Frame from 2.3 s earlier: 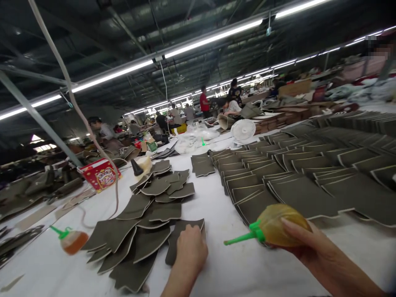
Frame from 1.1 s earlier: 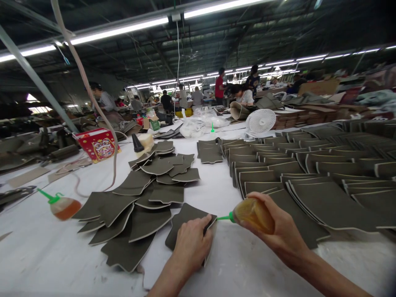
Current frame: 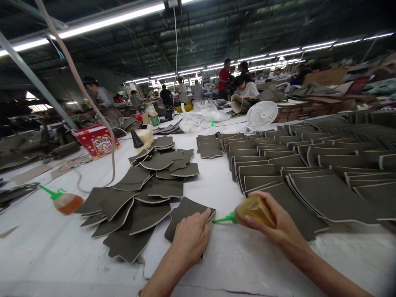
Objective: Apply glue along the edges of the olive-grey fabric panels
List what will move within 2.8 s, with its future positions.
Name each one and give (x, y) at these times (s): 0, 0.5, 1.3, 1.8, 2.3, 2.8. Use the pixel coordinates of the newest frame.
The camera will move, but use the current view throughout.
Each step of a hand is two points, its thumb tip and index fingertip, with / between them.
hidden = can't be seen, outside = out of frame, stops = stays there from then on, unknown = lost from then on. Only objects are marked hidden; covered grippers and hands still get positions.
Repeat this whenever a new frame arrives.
glue squeeze bottle with green nozzle: (254, 213) (255, 223) (252, 228) (249, 240) (252, 226) (254, 212)
right hand: (246, 216)/(251, 199) (248, 225)/(251, 208) (245, 234)/(248, 213) (245, 238)/(247, 216) (245, 228)/(247, 208) (246, 219)/(252, 200)

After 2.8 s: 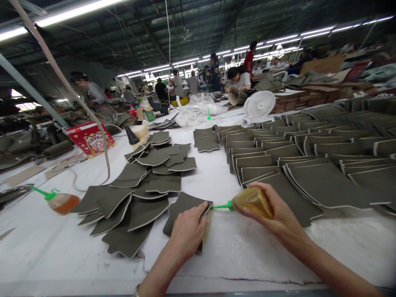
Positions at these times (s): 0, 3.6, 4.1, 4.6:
glue squeeze bottle with green nozzle: (252, 203) hidden hidden (347, 217)
olive-grey fabric panel: (187, 218) (163, 184) stops
olive-grey fabric panel: hidden (213, 227) (213, 219) (215, 217)
left hand: (203, 216)/(208, 203) (217, 258)/(231, 252) (213, 239)/(226, 237) (219, 227)/(220, 214)

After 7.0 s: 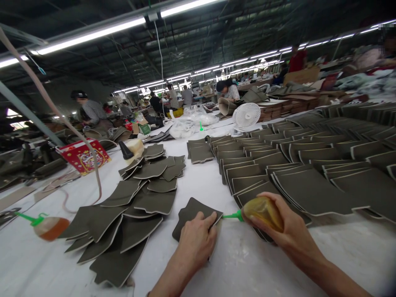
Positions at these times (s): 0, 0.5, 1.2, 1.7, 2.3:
glue squeeze bottle with green nozzle: (261, 214) (261, 224) (260, 236) (259, 237) (259, 226)
right hand: (252, 213)/(258, 198) (253, 219)/(256, 207) (254, 233)/(255, 218) (252, 235)/(254, 218) (251, 224)/(255, 207)

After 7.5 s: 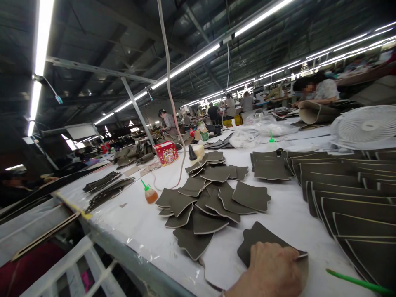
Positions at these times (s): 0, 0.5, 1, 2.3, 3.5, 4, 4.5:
olive-grey fabric panel: (270, 250) (274, 255) (272, 254) stops
left hand: (296, 267)/(297, 270) (299, 261)/(313, 268) (299, 265)/(312, 262) (301, 267)/(310, 259) (297, 263)/(301, 252) stops

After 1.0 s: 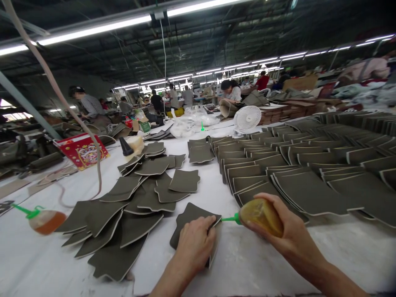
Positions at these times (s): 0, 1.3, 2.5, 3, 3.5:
glue squeeze bottle with green nozzle: (259, 217) (263, 219) (265, 240) (261, 226) (262, 226)
right hand: (249, 218)/(255, 199) (256, 221)/(260, 206) (259, 241)/(259, 222) (254, 228)/(259, 210) (257, 230)/(259, 214)

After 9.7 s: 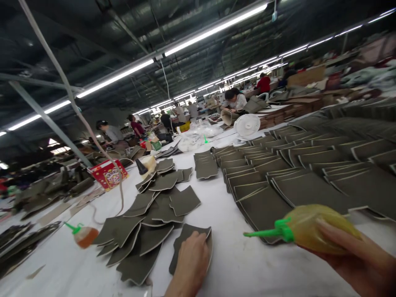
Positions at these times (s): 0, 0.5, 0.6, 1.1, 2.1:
glue squeeze bottle with green nozzle: hidden (255, 228) (251, 228) (249, 226) (255, 238)
left hand: (202, 243)/(210, 249) (210, 241)/(219, 242) (210, 241)/(219, 243) (211, 243)/(220, 236) (209, 244)/(217, 232)

